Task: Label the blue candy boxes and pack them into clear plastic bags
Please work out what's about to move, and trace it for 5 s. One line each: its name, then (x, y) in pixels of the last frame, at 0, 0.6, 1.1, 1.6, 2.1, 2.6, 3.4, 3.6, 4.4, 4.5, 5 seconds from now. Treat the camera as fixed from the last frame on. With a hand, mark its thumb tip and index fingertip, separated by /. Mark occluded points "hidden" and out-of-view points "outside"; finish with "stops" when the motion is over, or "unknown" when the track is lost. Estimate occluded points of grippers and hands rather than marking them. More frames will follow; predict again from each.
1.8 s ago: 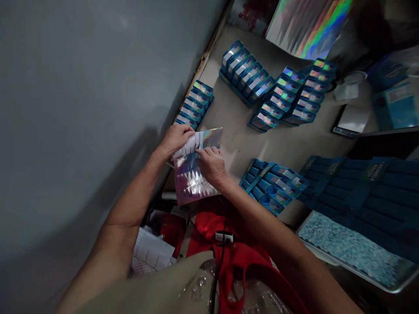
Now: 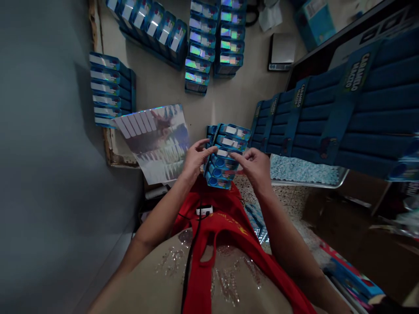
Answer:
holographic sticker sheet: (156, 142) (156, 142) (156, 142) (161, 148) (152, 156) (151, 155) (155, 156) (155, 155) (162, 153) (164, 153) (161, 147)
holographic label strip: (223, 153) (222, 169) (219, 164) (221, 160) stops
holographic label strip: hidden hidden hidden hidden hidden hidden hidden hidden (168, 167) (177, 164) (212, 164)
left hand: (216, 146)/(209, 141) (218, 168)/(211, 173) (214, 161)/(209, 165) (155, 121)/(154, 113) (137, 127)/(143, 127) (135, 127)/(141, 129) (141, 127)/(148, 127) (141, 129)/(150, 130) (152, 125)/(156, 121) (155, 123)/(156, 120) (207, 162)/(207, 159)
right hand: (231, 152)/(243, 162) (231, 160)/(242, 162) (226, 161)/(238, 162) (224, 155)/(233, 154) (150, 132)/(139, 116) (155, 156)/(155, 154) (163, 159)/(162, 160) (163, 152)/(162, 150) (176, 169)/(179, 170) (184, 167)/(190, 169) (215, 167)/(223, 171)

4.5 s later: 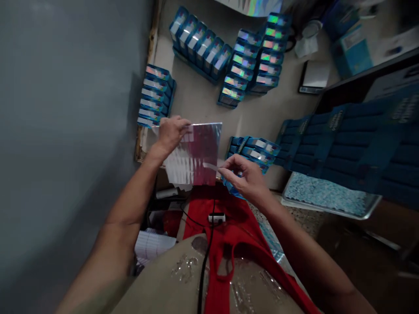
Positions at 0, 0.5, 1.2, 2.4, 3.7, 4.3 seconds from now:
holographic label strip: (211, 167) (243, 171) (244, 181) hidden (244, 180) (244, 180)
left hand: (189, 127)/(190, 124) (240, 168)/(235, 166) (240, 176)/(235, 179) (188, 132)/(191, 131) (232, 193)/(226, 193) (235, 185)/(231, 183)
right hand: (219, 170)/(223, 173) (250, 174)/(254, 179) (250, 181)/(251, 188) (214, 145)/(206, 140) (242, 200)/(242, 204) (245, 190)/(246, 196)

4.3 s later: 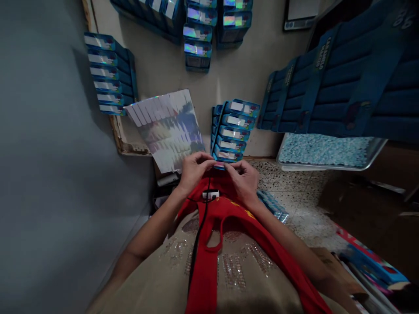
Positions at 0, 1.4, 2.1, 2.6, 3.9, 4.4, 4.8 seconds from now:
holographic sticker sheet: (168, 129) (167, 140) (166, 137) (174, 134) (170, 118) stops
tangled holographic label strips: hidden hidden hidden hidden (193, 130) (205, 139) (211, 149)
left hand: (216, 162)/(213, 160) (159, 103)/(163, 104) (159, 104)/(164, 105) (164, 104)/(170, 105) (162, 115)/(192, 125) (204, 142)/(205, 136) (209, 144)/(213, 140)
right hand: (226, 164)/(230, 171) (169, 119)/(162, 105) (176, 127)/(175, 127) (180, 137)/(186, 142) (197, 131)/(202, 135) (208, 148)/(215, 151) (214, 153)/(219, 155)

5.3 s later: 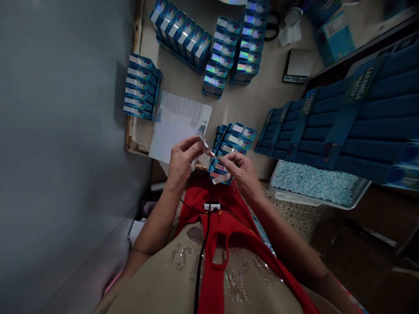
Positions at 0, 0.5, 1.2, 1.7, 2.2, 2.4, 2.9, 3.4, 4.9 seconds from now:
tangled holographic label strips: (208, 151) (204, 152) (202, 149) (201, 152) (200, 153) (201, 151) (203, 147) (206, 143) (194, 153)
left hand: (204, 143)/(202, 139) (195, 152)/(189, 147) (203, 151)/(190, 139) (198, 151)/(190, 142) (195, 147)/(188, 144) (195, 145)/(190, 143) (197, 143)/(188, 139) (210, 143)/(194, 132) (203, 159)/(202, 151)
right hand: (220, 158)/(222, 164) (225, 154)/(226, 160) (222, 165)/(222, 167) (217, 164)/(220, 165) (217, 162)/(219, 165) (217, 162)/(219, 165) (222, 153)/(226, 159) (226, 149)/(229, 155) (237, 148)/(239, 140)

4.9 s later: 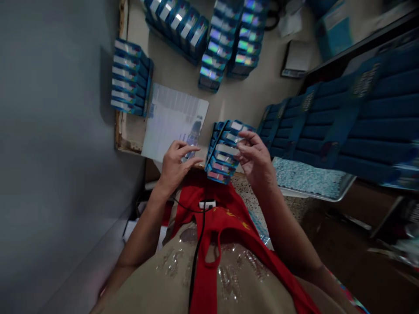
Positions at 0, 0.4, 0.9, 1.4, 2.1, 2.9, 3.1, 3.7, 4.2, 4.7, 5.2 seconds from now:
tangled holographic label strips: (191, 154) (179, 126) (184, 121) (359, 75) (407, 12) outside (409, 9) outside outside (384, 31) (386, 15)
holographic label strip: (228, 150) (237, 121) (251, 170) outside outside outside outside outside outside (418, 35) outside
left hand: (200, 160)/(199, 151) (186, 127)/(192, 122) (193, 122)/(193, 118) (398, 58)/(354, 71) outside/(407, 27) outside/(412, 10) outside/(407, 25) outside outside/(411, 28) (394, 32)/(375, 27) (403, 5)/outside
right hand: (236, 149)/(238, 140) (250, 123)/(258, 111) (265, 169)/(264, 157) outside outside outside outside outside outside outside outside

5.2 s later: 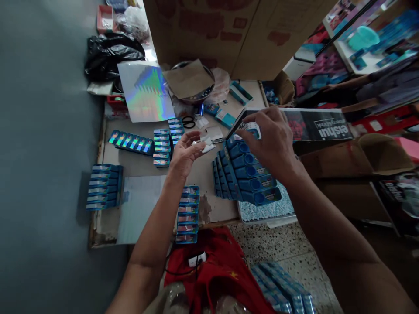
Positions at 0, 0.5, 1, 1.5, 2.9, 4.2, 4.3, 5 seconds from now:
tangled holographic label strips: (208, 146) (187, 173) (183, 187) (182, 191) (185, 187) (172, 188) (173, 189) (172, 185)
left hand: (206, 146)/(200, 137) (192, 177)/(181, 173) (181, 192)/(170, 190) (178, 206)/(174, 208) (183, 213)/(171, 200) (171, 177)/(171, 181) (170, 178)/(170, 182) (169, 180)/(169, 183)
right hand: (237, 132)/(243, 128) (185, 186)/(194, 164) (186, 175)/(191, 179) (191, 173)/(194, 179) (193, 173)/(197, 179) (174, 188)/(179, 175) (176, 185)/(178, 178) (175, 183)/(174, 181)

